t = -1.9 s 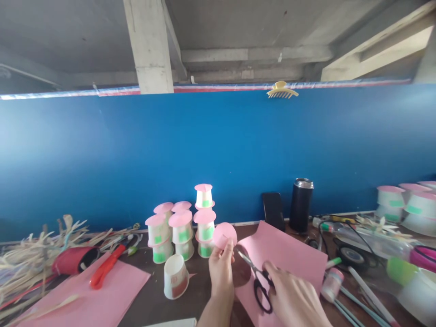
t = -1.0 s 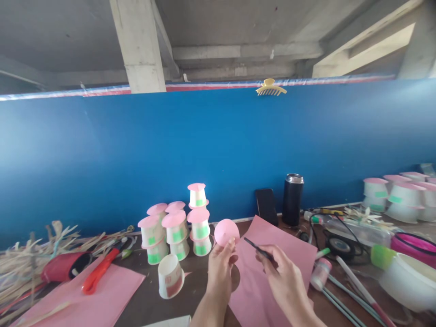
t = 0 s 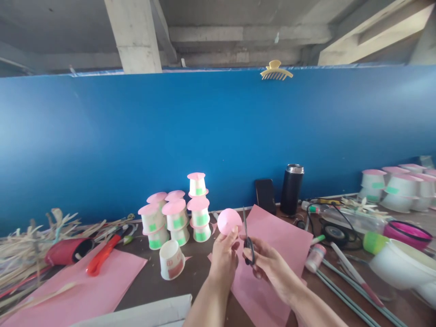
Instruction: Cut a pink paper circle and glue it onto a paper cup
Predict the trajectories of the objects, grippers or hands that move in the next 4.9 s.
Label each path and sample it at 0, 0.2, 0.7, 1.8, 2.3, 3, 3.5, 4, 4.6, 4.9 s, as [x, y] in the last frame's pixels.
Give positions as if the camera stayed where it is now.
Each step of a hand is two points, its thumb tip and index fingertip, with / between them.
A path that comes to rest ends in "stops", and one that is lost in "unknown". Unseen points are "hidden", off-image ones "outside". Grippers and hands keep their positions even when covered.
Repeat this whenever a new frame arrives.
pink paper circle: [230, 222] [225, 220] [225, 220] [227, 223] [228, 224] [227, 222] [231, 225] [242, 228] [248, 227] [244, 227]
black-handled scissors: [247, 242] [248, 242] [244, 253] [243, 253] [243, 253] [254, 245] [254, 255] [255, 261] stops
left hand: [236, 228]/[238, 229] [232, 226]/[233, 229] [234, 225]/[233, 227] [233, 226]/[234, 229] [234, 225]/[235, 228] [232, 225]/[232, 226] [236, 228]/[235, 234] [247, 233]/[246, 234] [255, 238]/[255, 234] [249, 235]/[250, 236]
right hand: [246, 246]/[242, 240] [244, 250]/[242, 238] [236, 258]/[238, 259] [235, 258]/[232, 254] [235, 259]/[233, 256] [248, 254]/[256, 246] [259, 256]/[262, 259] [251, 237]/[250, 247] stops

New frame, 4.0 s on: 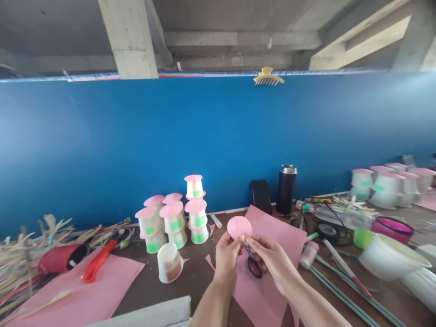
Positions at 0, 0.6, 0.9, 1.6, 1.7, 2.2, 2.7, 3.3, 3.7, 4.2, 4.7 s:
pink paper circle: [239, 228] [245, 227] [241, 227] [240, 227] [240, 228] [244, 229] [240, 230] [248, 229] [249, 227] [233, 232] [236, 244]
left hand: [244, 233]/[243, 234] [252, 237]/[252, 234] [246, 235]/[247, 236] [245, 233]/[244, 232] [244, 233]/[243, 233] [241, 232]/[245, 240] [244, 234]/[245, 236] [237, 235]/[231, 225] [228, 227]/[234, 234] [220, 226]/[227, 234] [226, 236]/[229, 239]
right hand: [248, 237]/[247, 246] [251, 237]/[253, 245] [249, 237]/[249, 246] [249, 238]/[250, 249] [249, 238]/[250, 249] [250, 237]/[251, 247] [246, 240]/[249, 251] [255, 236]/[257, 245] [249, 242]/[251, 246] [243, 252]/[242, 250] [253, 246]/[253, 245]

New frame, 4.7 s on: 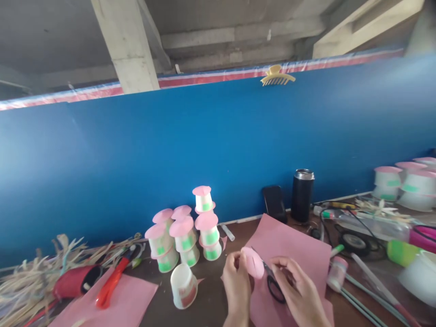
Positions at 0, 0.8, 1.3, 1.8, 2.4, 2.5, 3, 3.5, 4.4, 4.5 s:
white paper cup with red print: [184, 285] [184, 285] [184, 285] [181, 280] [184, 281] [183, 281] [184, 279] [185, 281] [261, 287] [261, 287]
pink and white glue stick: [337, 273] [337, 273] [337, 273] [337, 273] [337, 273] [337, 273] [337, 275] [338, 277] [293, 254] [291, 257]
left hand: [241, 254]/[244, 256] [242, 259]/[244, 255] [220, 256]/[214, 241] [193, 277]/[167, 269] [194, 279]/[176, 271] [193, 279]/[175, 271] [194, 279]/[169, 267] [193, 280]/[168, 268] [266, 297]/[246, 264] [267, 298]/[245, 264]
right hand: [273, 266]/[271, 265] [272, 264]/[269, 265] [271, 265]/[268, 266] [278, 268]/[271, 264] [360, 255]/[357, 251] [361, 259]/[357, 255] unknown

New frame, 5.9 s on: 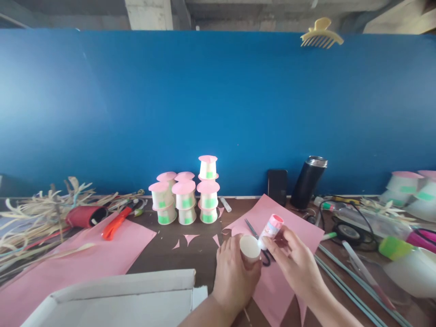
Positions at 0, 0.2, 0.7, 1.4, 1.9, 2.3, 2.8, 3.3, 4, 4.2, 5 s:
white paper cup with red print: [249, 252] [250, 253] [252, 253] [256, 255] [265, 266] [266, 267] [258, 258] [252, 256] stops
left hand: [252, 258]/[248, 242] [252, 260]/[248, 241] [253, 261]/[248, 236] [255, 263]/[250, 232] [259, 277]/[264, 234] [261, 279]/[266, 235] [256, 269]/[246, 229] [251, 266]/[243, 234] [256, 267]/[249, 240] [257, 268]/[249, 240] [257, 268]/[252, 245]
right hand: [265, 238]/[266, 234] [268, 234]/[269, 233] [280, 229]/[277, 225] [279, 229]/[277, 223] [278, 229]/[275, 225] [278, 228]/[274, 225] [280, 227]/[277, 226] [272, 235]/[269, 230] [266, 236]/[264, 228] [265, 237]/[263, 232] [262, 234]/[260, 232]

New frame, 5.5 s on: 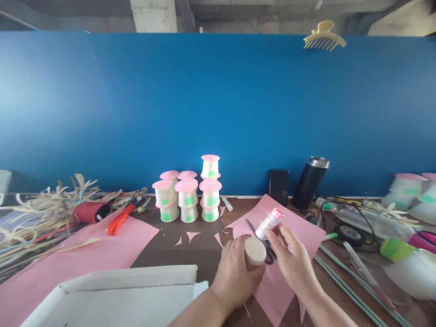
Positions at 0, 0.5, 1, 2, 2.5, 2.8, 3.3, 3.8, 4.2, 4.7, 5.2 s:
white paper cup with red print: [255, 253] [256, 256] [256, 254] [256, 253] [254, 251] [252, 262] stops
pink and white glue stick: [269, 223] [270, 226] [266, 226] [273, 224] [281, 225] [266, 250] [259, 245] [261, 238] [261, 239] [257, 235] [263, 226]
left hand: [259, 267]/[252, 238] [268, 277]/[244, 233] [265, 271]/[253, 244] [262, 269]/[243, 230] [262, 259]/[245, 228] [252, 249]/[255, 230] [246, 242]/[252, 229] [246, 238]/[250, 225] [246, 242]/[252, 227] [244, 238]/[249, 226] [245, 228]/[229, 210]
right hand: [267, 229]/[264, 227] [269, 231]/[266, 227] [265, 232]/[260, 226] [276, 226]/[270, 220] [277, 230]/[277, 217] [262, 248]/[260, 235] [269, 255]/[275, 228] [271, 250]/[268, 232] [272, 248]/[269, 237] [266, 248]/[267, 225] [273, 238]/[273, 226]

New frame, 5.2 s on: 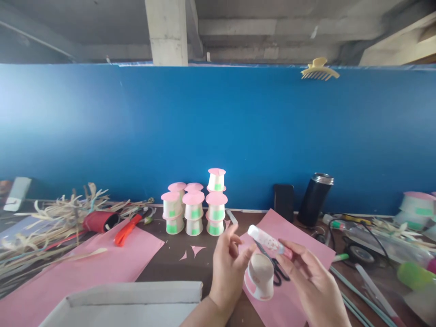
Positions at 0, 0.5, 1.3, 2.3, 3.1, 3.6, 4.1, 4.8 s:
pink and white glue stick: [270, 243] [255, 246] [252, 247] [253, 244] [253, 246] [253, 245] [267, 256] [313, 246]
left hand: [252, 244]/[236, 224] [253, 240]/[253, 238] [255, 243]/[254, 241] [253, 239]/[254, 239] [253, 238]/[255, 241] [252, 238]/[255, 242] [262, 246]/[268, 247] [275, 290]/[254, 257]
right hand: [280, 255]/[279, 242] [271, 262]/[270, 249] [267, 260]/[265, 250] [265, 261]/[264, 258] [273, 256]/[265, 272] [268, 259]/[264, 259] [271, 264]/[269, 247] [312, 246]/[308, 241]

